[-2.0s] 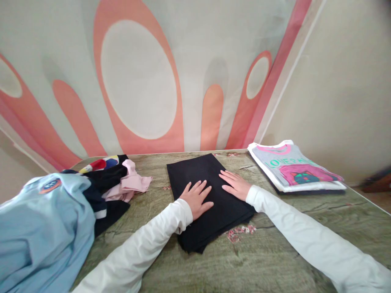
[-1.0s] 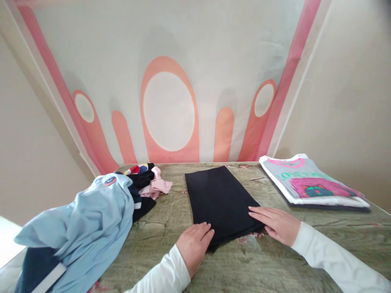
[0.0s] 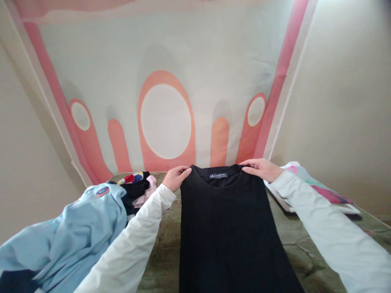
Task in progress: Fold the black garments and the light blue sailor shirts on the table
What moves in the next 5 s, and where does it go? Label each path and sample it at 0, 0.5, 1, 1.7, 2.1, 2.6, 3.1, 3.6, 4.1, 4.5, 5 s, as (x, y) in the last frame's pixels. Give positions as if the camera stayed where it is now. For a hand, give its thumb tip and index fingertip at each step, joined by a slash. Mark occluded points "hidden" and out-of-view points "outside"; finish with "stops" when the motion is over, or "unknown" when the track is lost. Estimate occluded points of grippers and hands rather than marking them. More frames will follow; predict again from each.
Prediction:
black T-shirt: (229, 240) (225, 250) (226, 245) (218, 215) stops
left hand: (192, 171)/(193, 171) (192, 194)/(190, 189) (192, 194)/(189, 195) (209, 219)/(209, 204) (186, 205)/(187, 198) (191, 208)/(186, 211) (192, 213)/(187, 216) (193, 210)/(189, 210) (194, 211)/(189, 213) (193, 210)/(189, 214) (191, 211)/(187, 217)
right hand: (243, 171)/(237, 168) (235, 191)/(234, 188) (236, 194)/(235, 188) (231, 201)/(228, 189) (241, 199)/(241, 194) (246, 201)/(244, 200) (248, 204)/(247, 202) (245, 207)/(245, 201) (247, 206)/(247, 202) (244, 209)/(248, 204) (246, 210)/(250, 204)

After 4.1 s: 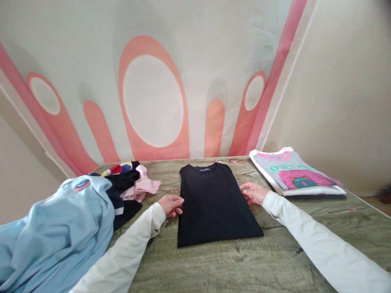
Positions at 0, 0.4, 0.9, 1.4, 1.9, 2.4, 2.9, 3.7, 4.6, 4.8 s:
black T-shirt: (214, 203) (214, 203) (213, 204) (213, 203) (212, 204) (208, 190) (208, 184) (208, 190) stops
left hand: (187, 201)/(183, 202) (186, 200)/(182, 204) (185, 201)/(181, 207) (186, 211)/(178, 215) (190, 213)/(180, 220) (186, 199)/(179, 206) (185, 202)/(176, 210) (200, 199)/(198, 190) (199, 216)/(195, 198) (202, 219)/(198, 197)
right hand: (241, 192)/(241, 189) (239, 195)/(242, 191) (240, 197)/(245, 191) (242, 207)/(248, 200) (244, 213)/(247, 205) (237, 198)/(237, 192) (241, 203)/(239, 195) (227, 191)/(224, 180) (223, 183)/(225, 175) (222, 177)/(226, 169)

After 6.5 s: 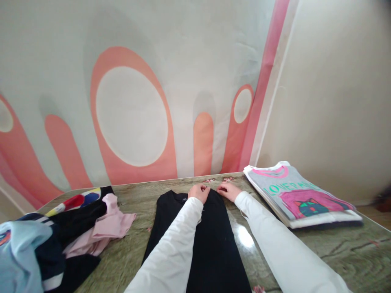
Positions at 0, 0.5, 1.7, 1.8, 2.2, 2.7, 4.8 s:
black T-shirt: (205, 244) (203, 247) (194, 264) (193, 264) (195, 263) (198, 259) (313, 184)
left hand: (209, 188)/(207, 191) (207, 187)/(205, 189) (176, 196)/(177, 194) (170, 194)/(171, 192) (167, 200)/(166, 199) (172, 199)/(167, 190) (252, 158)/(239, 149)
right hand: (218, 191)/(218, 192) (220, 187)/(220, 190) (203, 204)/(203, 192) (203, 204)/(202, 192) (204, 204)/(203, 191) (214, 191)/(216, 184) (345, 188)/(344, 185)

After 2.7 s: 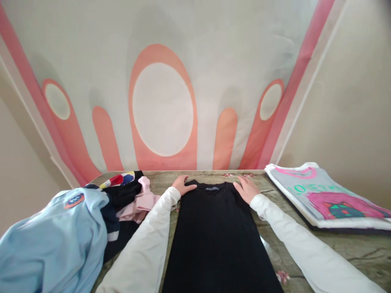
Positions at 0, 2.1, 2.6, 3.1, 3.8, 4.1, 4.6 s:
black T-shirt: (219, 240) (351, 182) (304, 191) stops
light blue sailor shirt: (56, 242) (56, 242) (56, 242) (56, 242) (56, 242) outside outside
left hand: (195, 186)/(190, 178) (280, 154)/(264, 145) (313, 230)/(311, 220) (264, 287)/(267, 271) (121, 206)/(121, 193) (116, 208)/(115, 202) (91, 213)/(77, 205)
right hand: (235, 183)/(237, 177) (387, 193)/(387, 190) (377, 198)/(377, 191) (231, 219)/(225, 213) (214, 211)/(210, 208) stops

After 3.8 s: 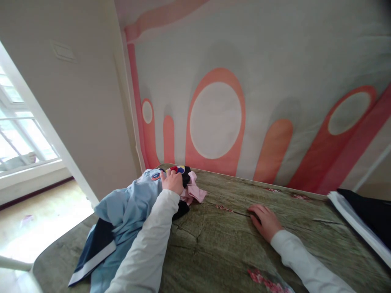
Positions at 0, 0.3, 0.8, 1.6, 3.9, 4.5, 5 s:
light blue sailor shirt: (125, 218) (127, 216) (120, 217) (175, 208) hidden (293, 259) (305, 269)
left hand: (182, 186)/(182, 177) (177, 186)/(177, 183) (166, 185)/(159, 178) (172, 155)/(168, 152) (202, 221)/(200, 217) (279, 241)/(277, 233) (298, 254)/(294, 241)

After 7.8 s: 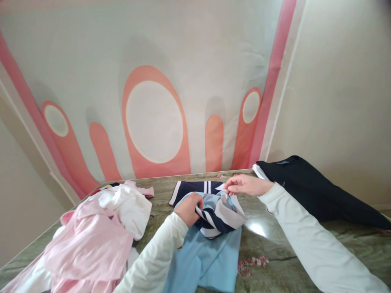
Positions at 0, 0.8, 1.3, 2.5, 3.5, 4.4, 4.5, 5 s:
light blue sailor shirt: (208, 240) (193, 234) (209, 235) (208, 213) (202, 230) (215, 222) (216, 223) (213, 220)
left hand: (199, 212)/(203, 209) (236, 244)/(231, 216) (205, 216)/(206, 194) (164, 167)/(166, 164) (186, 235)/(187, 216) outside/(207, 256) outside/(211, 272) (164, 228)/(167, 220)
right hand: (229, 190)/(226, 191) (233, 191)/(225, 187) (236, 182)/(228, 175) (264, 153)/(261, 151) (240, 210)/(248, 211) (257, 212)/(249, 208) (259, 210)/(252, 208) (260, 225)/(249, 210)

